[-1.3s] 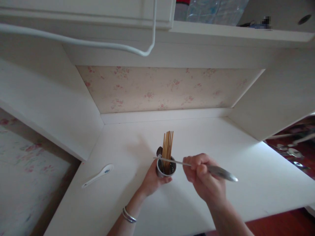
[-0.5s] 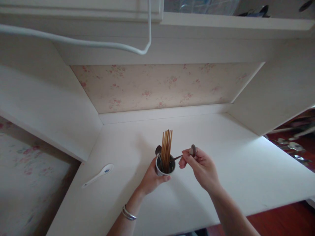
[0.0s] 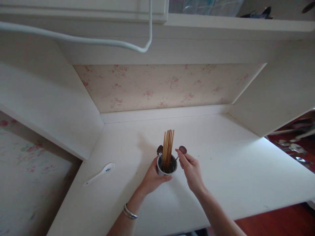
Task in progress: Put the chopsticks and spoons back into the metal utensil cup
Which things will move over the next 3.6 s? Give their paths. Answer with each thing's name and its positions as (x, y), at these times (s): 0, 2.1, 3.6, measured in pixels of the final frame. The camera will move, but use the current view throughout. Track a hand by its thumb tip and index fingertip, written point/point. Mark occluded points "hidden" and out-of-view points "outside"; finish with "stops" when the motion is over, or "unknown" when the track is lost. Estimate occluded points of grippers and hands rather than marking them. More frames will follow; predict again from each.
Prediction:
perforated metal utensil cup: (166, 167) (168, 168) (199, 137)
bunch of wooden chopsticks: (168, 148) (168, 148) (210, 121)
long metal spoon: (179, 155) (173, 153) (213, 128)
long metal spoon: (160, 153) (160, 153) (200, 125)
white ceramic soup spoon: (101, 173) (132, 154) (206, 133)
left hand: (173, 178)/(167, 157) (127, 145)/(126, 146) (154, 177)/(153, 175)
right hand: (178, 152)/(175, 157) (165, 176)/(169, 157) (198, 138)/(204, 133)

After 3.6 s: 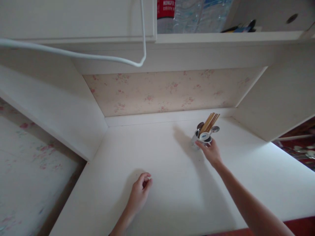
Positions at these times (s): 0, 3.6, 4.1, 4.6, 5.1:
bunch of wooden chopsticks: (209, 125) (218, 124) stops
long metal spoon: (212, 132) (220, 131) stops
long metal spoon: (200, 128) (208, 126) stops
white ceramic soup spoon: (205, 137) (211, 134) stops

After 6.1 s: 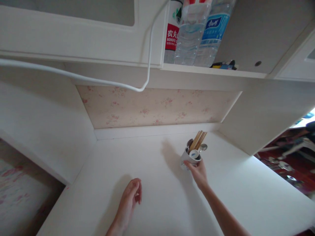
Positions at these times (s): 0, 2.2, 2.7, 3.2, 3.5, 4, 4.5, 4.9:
perforated metal utensil cup: hidden hidden (168, 215) (162, 201) (143, 163) (131, 142) stops
bunch of wooden chopsticks: hidden (115, 146) (111, 151) (107, 156) (104, 160) stops
left hand: (139, 183)/(142, 182) (116, 152)/(115, 146) unknown

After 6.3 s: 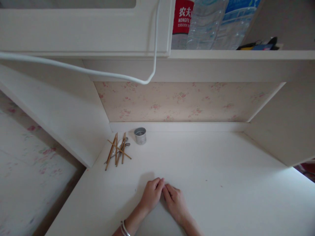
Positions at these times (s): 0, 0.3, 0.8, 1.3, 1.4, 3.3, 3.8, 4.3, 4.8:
perforated metal utensil cup: (140, 136) (140, 136) (140, 136) (140, 136) (140, 136) (139, 136) (148, 140) (160, 169) (160, 169)
bunch of wooden chopsticks: (117, 150) (117, 150) (117, 150) (117, 150) (117, 150) (109, 180) stops
long metal spoon: (125, 147) (125, 147) (125, 147) hidden hidden (124, 176) stops
long metal spoon: (123, 146) (123, 146) (123, 146) (123, 146) (125, 140) (122, 174) (119, 180) stops
white ceramic soup spoon: (120, 144) (120, 144) (120, 144) hidden hidden (119, 169) stops
single wooden chopstick: (120, 149) (120, 149) (120, 149) hidden hidden (114, 183) (116, 185) stops
left hand: (164, 178)/(162, 191) (164, 178)/(162, 191) (164, 179)/(162, 191) (130, 146)/(130, 147) (128, 144)/(125, 140) (123, 194)/(128, 187) (146, 217)/(155, 214) (147, 218)/(156, 216) (135, 210)/(137, 210)
right hand: (163, 187)/(162, 196) (163, 186)/(161, 195) (163, 187)/(162, 195) (160, 187)/(160, 195) (160, 185)/(161, 194) (139, 141)/(141, 133) (152, 144)/(151, 142) (164, 173)/(163, 171) (165, 180)/(162, 172)

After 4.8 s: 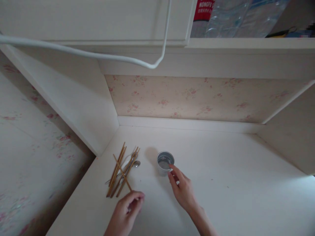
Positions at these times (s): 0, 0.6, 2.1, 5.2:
single wooden chopstick: (123, 174) (124, 176) (166, 149) (165, 147)
left hand: (141, 198)/(143, 199) (125, 166)/(121, 174) (166, 149)/(167, 151) unknown
right hand: (171, 174)/(168, 167) (175, 180)/(174, 176) (174, 180)/(171, 179) (175, 144)/(178, 140)

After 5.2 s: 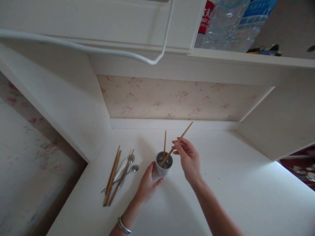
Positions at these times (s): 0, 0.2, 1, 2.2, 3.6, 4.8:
single wooden chopstick: (177, 143) (178, 143) (164, 148) stops
single wooden chopstick: (121, 178) (121, 178) (121, 178) (121, 178) (133, 158) (165, 146)
right hand: (176, 143)/(177, 139) (180, 140)/(177, 140) (165, 146)/(163, 148) (171, 152)/(168, 147) (164, 176)/(167, 162) (165, 176)/(167, 162)

